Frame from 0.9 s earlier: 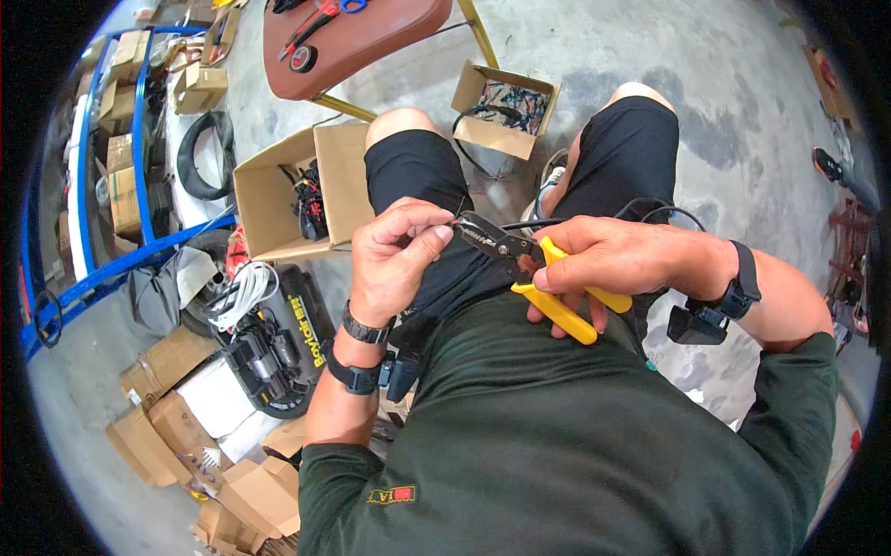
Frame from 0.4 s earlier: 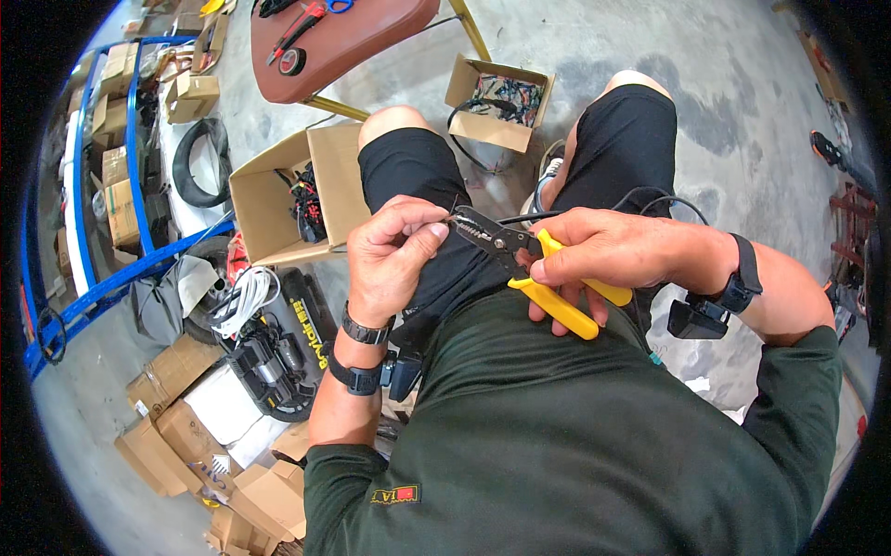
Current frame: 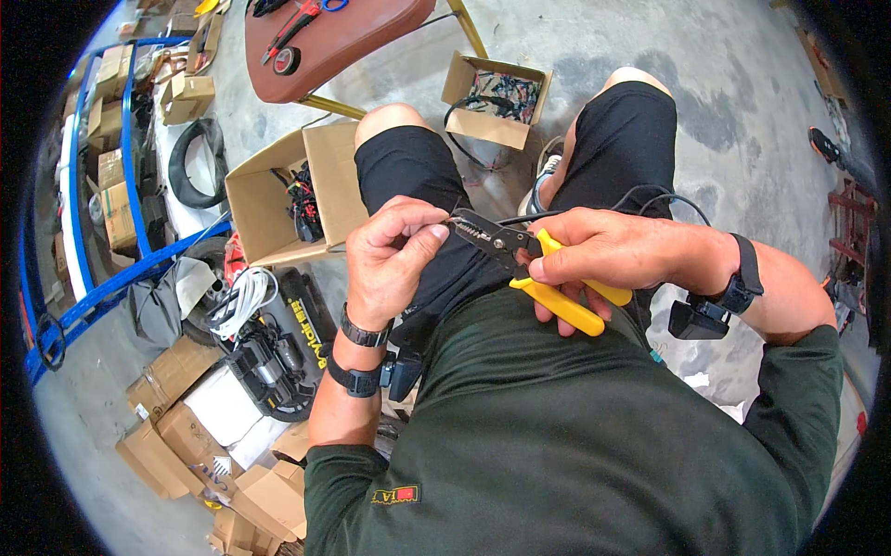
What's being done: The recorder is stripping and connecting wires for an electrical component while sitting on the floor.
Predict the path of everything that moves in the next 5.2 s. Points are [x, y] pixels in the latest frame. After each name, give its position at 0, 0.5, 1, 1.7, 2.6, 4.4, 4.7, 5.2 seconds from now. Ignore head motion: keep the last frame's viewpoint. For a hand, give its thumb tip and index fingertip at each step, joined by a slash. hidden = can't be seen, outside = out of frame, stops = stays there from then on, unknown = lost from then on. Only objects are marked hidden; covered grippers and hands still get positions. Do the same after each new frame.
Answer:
yellow-handled wire stripper: [530, 260] [527, 262] [525, 247] [510, 233] [512, 234] [538, 182] stops
black cable with stripped wire ends: [523, 218] [529, 220] [522, 186] [531, 171] [523, 174] [520, 204] [522, 205] [520, 197]
left hand: [441, 231]/[444, 221] [445, 239]/[449, 226] [435, 191]/[437, 172] [435, 174]/[442, 152] [429, 176]/[432, 152] [440, 213]/[434, 165] stops
right hand: [531, 271]/[539, 287] [525, 276]/[527, 283] [541, 285]/[537, 258] [507, 254]/[508, 258] [518, 259]/[513, 246] [558, 199]/[507, 172] [554, 203]/[510, 186] [557, 194]/[514, 171]

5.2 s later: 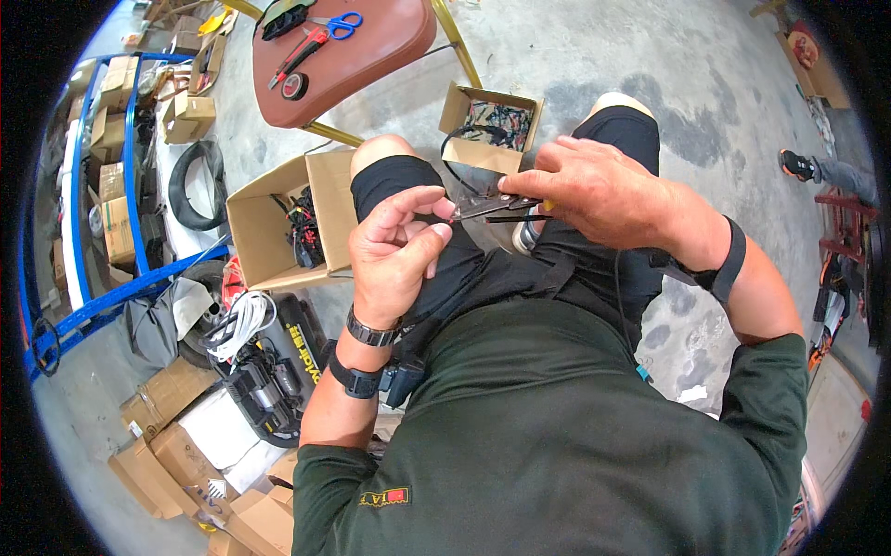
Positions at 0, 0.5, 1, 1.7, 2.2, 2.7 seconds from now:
yellow-handled wire stripper: [529, 204] [516, 193] [534, 212] [521, 195] [557, 196] [550, 218]
right hand: [551, 214]/[512, 194] [547, 193]/[502, 170] [553, 223]/[510, 194] [554, 192]/[509, 165] [573, 204]/[543, 168] [561, 223]/[555, 223]

